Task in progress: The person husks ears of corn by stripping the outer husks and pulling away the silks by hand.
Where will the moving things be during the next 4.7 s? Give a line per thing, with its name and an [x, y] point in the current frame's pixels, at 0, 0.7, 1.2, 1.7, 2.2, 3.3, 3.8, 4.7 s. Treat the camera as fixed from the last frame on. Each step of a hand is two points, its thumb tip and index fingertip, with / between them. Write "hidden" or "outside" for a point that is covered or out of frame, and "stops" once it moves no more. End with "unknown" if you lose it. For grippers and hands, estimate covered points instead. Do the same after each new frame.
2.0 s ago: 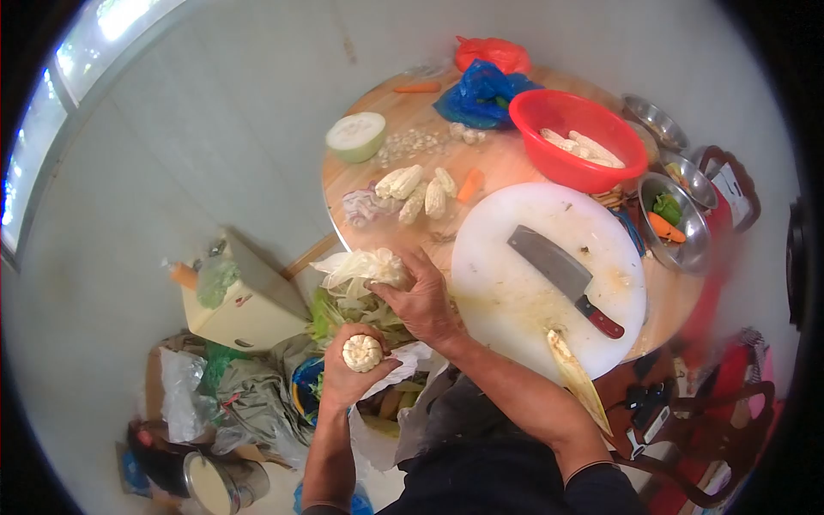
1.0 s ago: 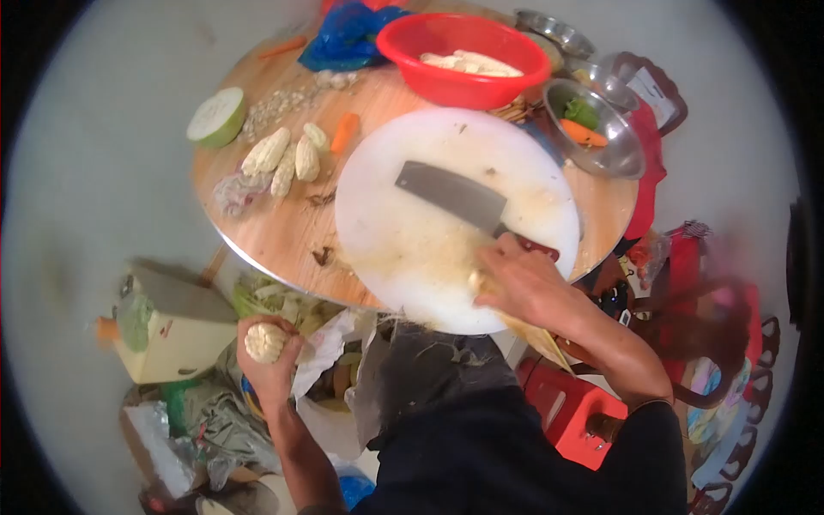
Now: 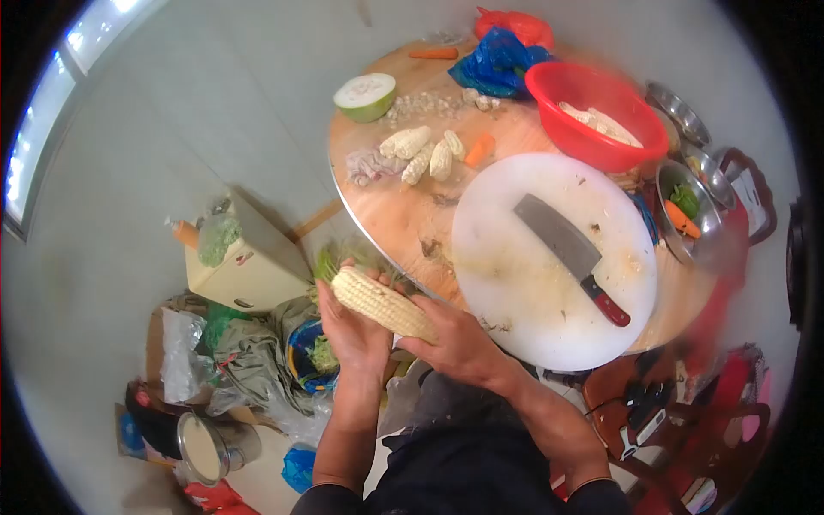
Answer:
large pale ear of corn: [385, 306] [515, 296] [593, 264] [603, 277] [599, 283] [583, 283] [590, 295] [586, 293]
left hand: [321, 280]/[353, 264] [396, 256]/[358, 222] [562, 293]/[574, 250] [590, 312]/[585, 271] [589, 319]/[584, 277] [585, 313]/[580, 294] [584, 324]/[586, 310] [569, 295]/[593, 299]
right hand: [401, 347]/[410, 300] [547, 302]/[522, 314] [631, 269]/[602, 249] [635, 289]/[627, 294] [652, 262]/[651, 274] [641, 275]/[637, 287] [646, 243]/[642, 264] [643, 262]/[631, 271]

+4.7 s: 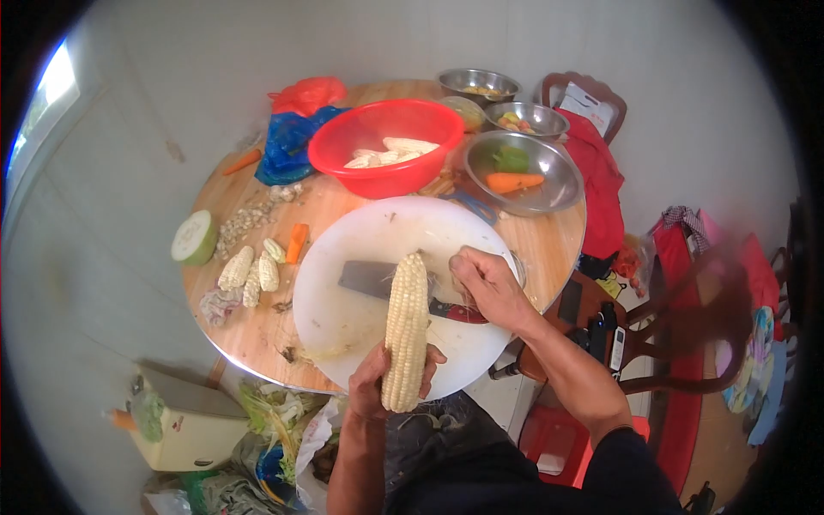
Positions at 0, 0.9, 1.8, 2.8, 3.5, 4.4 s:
left hand: [377, 350]/[426, 327] [384, 332]/[439, 326] [400, 337]/[416, 326] [386, 340]/[427, 341] [381, 337]/[410, 321] [375, 337]/[419, 333]
right hand: [454, 266]/[452, 279] [440, 270]/[434, 268] [428, 367]/[429, 361] [438, 329]/[445, 329] [444, 308]/[452, 310] [425, 292]/[429, 293]

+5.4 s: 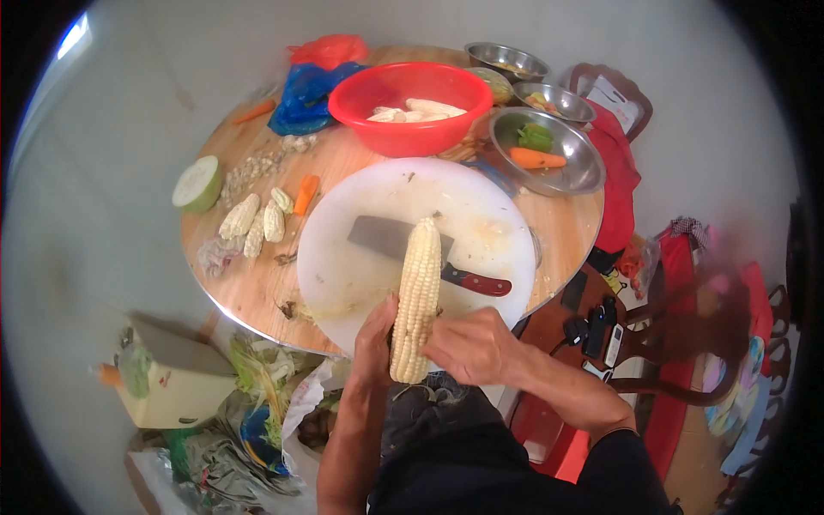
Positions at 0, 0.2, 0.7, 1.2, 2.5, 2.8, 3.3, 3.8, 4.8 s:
large pale ear of corn: [416, 300] [417, 298] [399, 284] [354, 274] [434, 272] [451, 259] [456, 269] [455, 280] [410, 285]
left hand: [382, 291]/[418, 292] [395, 294]/[427, 289] [373, 277]/[412, 279] [323, 266]/[355, 256] [409, 280]/[409, 282] [415, 296]/[416, 302] [426, 305]/[421, 320] [435, 299]/[443, 291] [392, 280]/[410, 263]
right hand: [429, 341]/[430, 336] [445, 306]/[453, 300] [435, 348]/[440, 345] [450, 303]/[441, 280] [471, 325]/[432, 305] [493, 308]/[449, 293] [504, 315]/[449, 304] [513, 302]/[455, 310] [459, 275]/[476, 286]

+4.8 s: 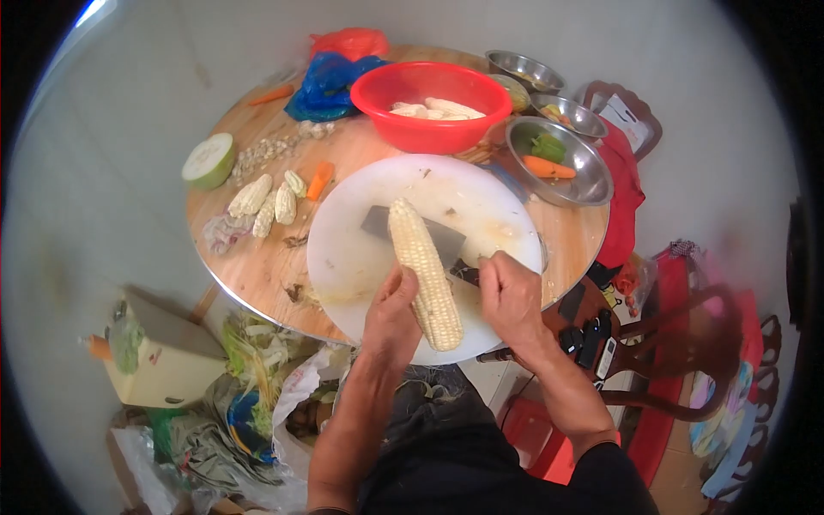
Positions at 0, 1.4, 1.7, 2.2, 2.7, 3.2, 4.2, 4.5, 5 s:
large pale ear of corn: [426, 274] [414, 272] [415, 257] [402, 267] [402, 269] [406, 263] [429, 272] [434, 275] [436, 286]
left hand: [410, 268]/[427, 253] [385, 255]/[420, 251] [404, 255]/[415, 244] [363, 250]/[394, 236] [362, 250]/[391, 236] [370, 256]/[397, 240] [417, 265]/[417, 244] [413, 262]/[431, 247] [406, 266]/[431, 252]
right hand: [476, 269]/[490, 281] [449, 333]/[463, 329] [443, 315]/[463, 319] [466, 306]/[481, 312] [471, 308]/[472, 317] [452, 317]/[453, 300] [464, 272]/[473, 279] [454, 284]/[464, 295] [453, 246]/[463, 252]

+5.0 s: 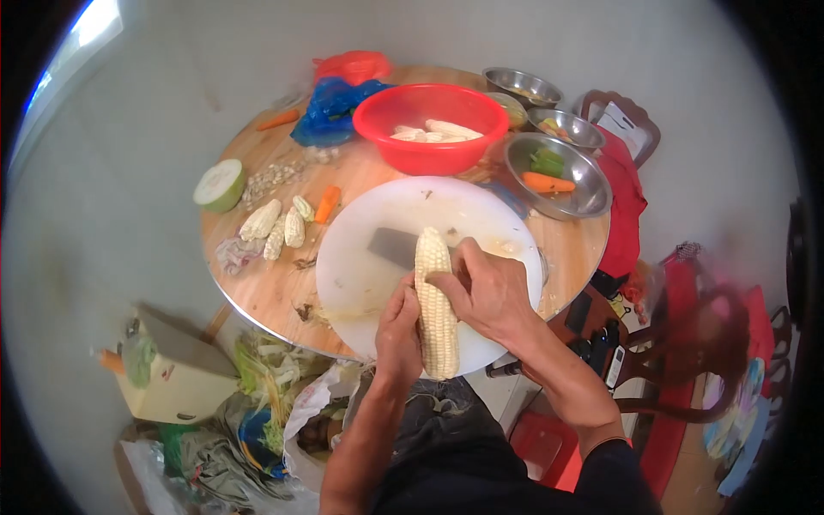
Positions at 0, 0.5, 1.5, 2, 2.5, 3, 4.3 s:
large pale ear of corn: [435, 303] [429, 310] [462, 296] [471, 291] [471, 297] [477, 302] [475, 314]
left hand: [407, 285]/[431, 270] [405, 284]/[439, 285] [429, 273]/[425, 296] [448, 292]/[452, 302] [448, 306]/[446, 314] [421, 291]/[427, 305] [400, 263]/[410, 291]
right hand: [449, 264]/[459, 269] [461, 262]/[465, 273] [504, 299]/[453, 310] [514, 291]/[459, 304] [516, 295]/[459, 310] [524, 292]/[461, 323] [520, 300]/[456, 342]

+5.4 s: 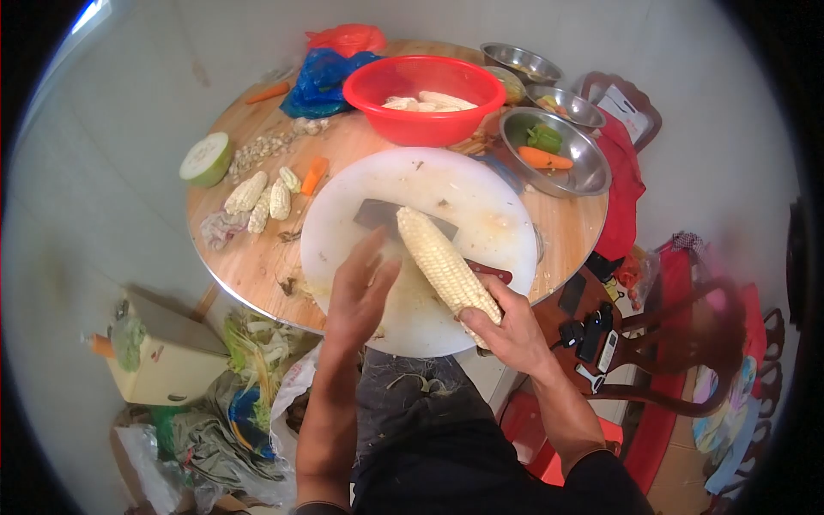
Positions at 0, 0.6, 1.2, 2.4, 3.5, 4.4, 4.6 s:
large pale ear of corn: [451, 274] [420, 272] [414, 269] [436, 66] [434, 99] stops
clump of corn silk: [287, 286] [287, 286] [287, 286] [287, 286] [287, 286] [218, 341] hidden
left hand: [398, 263]/[385, 233] [383, 259]/[403, 232] [373, 265]/[392, 223] [321, 260]/[321, 248] [354, 331]/[362, 311] [219, 344]/[219, 342] [231, 362]/[227, 352]
right hand: [462, 315]/[462, 287] [487, 292]/[493, 283] [461, 320]/[466, 278] [443, 85]/[460, 88] [461, 269]/[466, 243] [480, 277]/[481, 264] [487, 271]/[486, 261]

